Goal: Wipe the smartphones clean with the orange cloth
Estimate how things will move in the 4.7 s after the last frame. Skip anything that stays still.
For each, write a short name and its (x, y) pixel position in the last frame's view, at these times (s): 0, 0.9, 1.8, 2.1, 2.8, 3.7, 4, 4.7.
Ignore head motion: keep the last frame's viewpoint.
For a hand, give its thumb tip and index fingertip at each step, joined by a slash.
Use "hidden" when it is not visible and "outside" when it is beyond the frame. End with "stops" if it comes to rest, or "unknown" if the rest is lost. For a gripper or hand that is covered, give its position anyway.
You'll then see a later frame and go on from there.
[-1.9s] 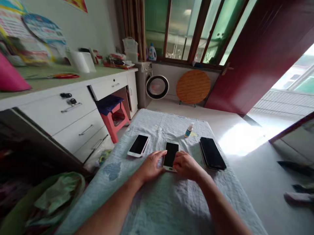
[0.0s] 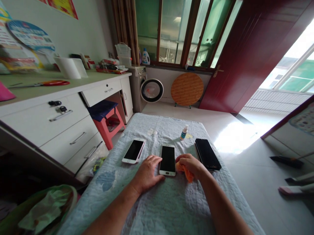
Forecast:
rose-gold smartphone with white front: (168, 161) (163, 155) (165, 161) (168, 165) (169, 165) (168, 161) (167, 162) (166, 158)
orange cloth: (184, 171) (180, 173) (182, 171) (182, 171) (177, 161) (167, 169) (173, 159) (170, 158)
left hand: (163, 176)/(165, 160) (160, 167)/(162, 162) (167, 176)/(162, 162) (166, 179)/(161, 160) (169, 184)/(165, 159) (166, 177)/(164, 159) (167, 177)/(164, 158) (165, 171)/(163, 157)
right hand: (180, 164)/(176, 164) (174, 166)/(167, 160) (175, 162)/(175, 163) (175, 161)/(175, 162) (174, 156)/(175, 155) (169, 171)/(163, 173) (174, 159)/(170, 160) (171, 158)/(167, 160)

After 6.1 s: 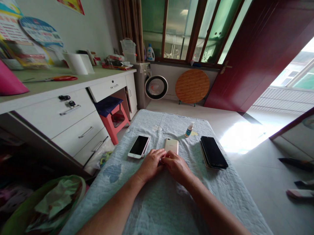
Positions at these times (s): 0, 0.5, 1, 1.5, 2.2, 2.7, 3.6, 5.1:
orange cloth: hidden hidden hidden (166, 165) (168, 166) (169, 165) (170, 162) (178, 147)
left hand: (167, 164)/(168, 153) (163, 166)/(167, 153) (159, 160)/(168, 158) (157, 160)/(168, 157) (161, 164)/(167, 157) (161, 162)/(168, 156) (168, 165)/(168, 157) (166, 166)/(168, 156)
right hand: (165, 163)/(161, 165) (177, 167)/(173, 170) (166, 166)/(164, 167) (168, 167)/(166, 166) (169, 166)/(168, 167) (165, 165)/(164, 165) (170, 161)/(169, 166) (178, 145)/(177, 147)

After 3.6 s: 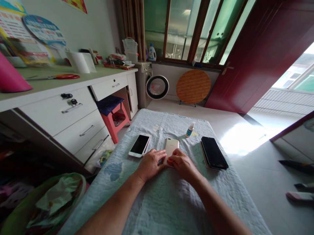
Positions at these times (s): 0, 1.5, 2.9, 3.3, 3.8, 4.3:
orange cloth: (170, 162) (178, 146) (175, 169) (166, 168) (177, 153) (177, 141)
right hand: (171, 161)/(169, 165) (179, 145)/(177, 147) (177, 171)/(173, 173) (168, 168)/(165, 171) (179, 152)/(177, 157) (178, 139)/(176, 141)

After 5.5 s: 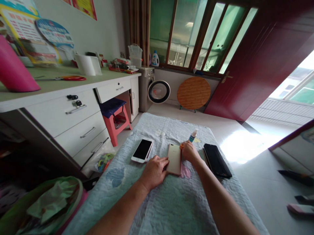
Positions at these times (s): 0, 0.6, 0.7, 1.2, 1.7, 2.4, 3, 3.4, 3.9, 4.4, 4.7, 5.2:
orange cloth: (182, 148) (171, 159) (172, 161) (173, 149) (174, 155) (181, 152) (183, 171) (182, 178) (179, 178) (177, 176) (175, 175) (180, 163)
left hand: (169, 171)/(172, 166) (172, 170)/(174, 161) (172, 170)/(174, 161) (168, 171)/(172, 163) (169, 172)/(173, 162) (168, 171)/(173, 162) (168, 172)/(171, 162) (168, 172)/(171, 163) (165, 164)/(172, 162) (164, 165)/(172, 161) (161, 168)/(171, 161) (168, 172)/(171, 162)
right hand: (183, 147)/(181, 149) (172, 159)/(169, 162) (171, 161)/(169, 163) (175, 148)/(171, 148) (175, 158)/(169, 156) (182, 151)/(178, 152) (184, 172)/(180, 175) (185, 182)/(179, 185) (181, 177)/(178, 181) (168, 172)/(165, 174) (179, 175)/(175, 179) (182, 162)/(180, 164)

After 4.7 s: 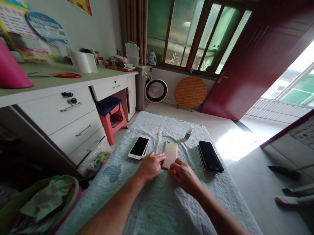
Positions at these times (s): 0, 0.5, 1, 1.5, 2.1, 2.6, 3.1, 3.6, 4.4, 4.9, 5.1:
orange cloth: (171, 170) (176, 160) (176, 144) (170, 161) (172, 145) (166, 150) (168, 162) (177, 145) (170, 145) (174, 144) (175, 144)
left hand: (158, 164)/(167, 158) (165, 168)/(168, 158) (166, 168)/(168, 159) (168, 167)/(168, 158) (166, 168)/(168, 158) (169, 167)/(168, 155) (168, 166)/(167, 154) (166, 168)/(168, 159) stops
right hand: (175, 171)/(171, 174) (178, 158)/(175, 160) (178, 142)/(177, 144) (170, 163)/(168, 165) (173, 143)/(171, 144) (168, 148)/(166, 151) (170, 161)/(168, 164) (179, 142)/(176, 143) (169, 141)/(168, 142) (174, 142)/(173, 143) (174, 142)/(173, 142)

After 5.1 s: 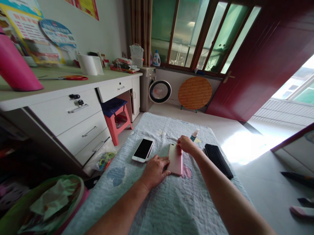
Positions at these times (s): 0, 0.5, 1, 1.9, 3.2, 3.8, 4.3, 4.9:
orange cloth: (179, 146) (174, 146) (182, 149) (177, 162) (168, 153) (168, 149) (166, 163) (170, 149)
left hand: (171, 173)/(173, 164) (170, 173)/(172, 162) (171, 173)/(173, 163) (172, 171)/(173, 161) (167, 171)/(166, 146) (170, 171)/(166, 146) (167, 170)/(164, 145) (170, 171)/(170, 157)
right hand: (179, 144)/(177, 145) (174, 143)/(172, 144) (183, 146)/(181, 147) (179, 160)/(177, 164) (169, 155)/(169, 158) (169, 149)/(168, 153) (167, 171)/(165, 175) (170, 146)/(168, 149)

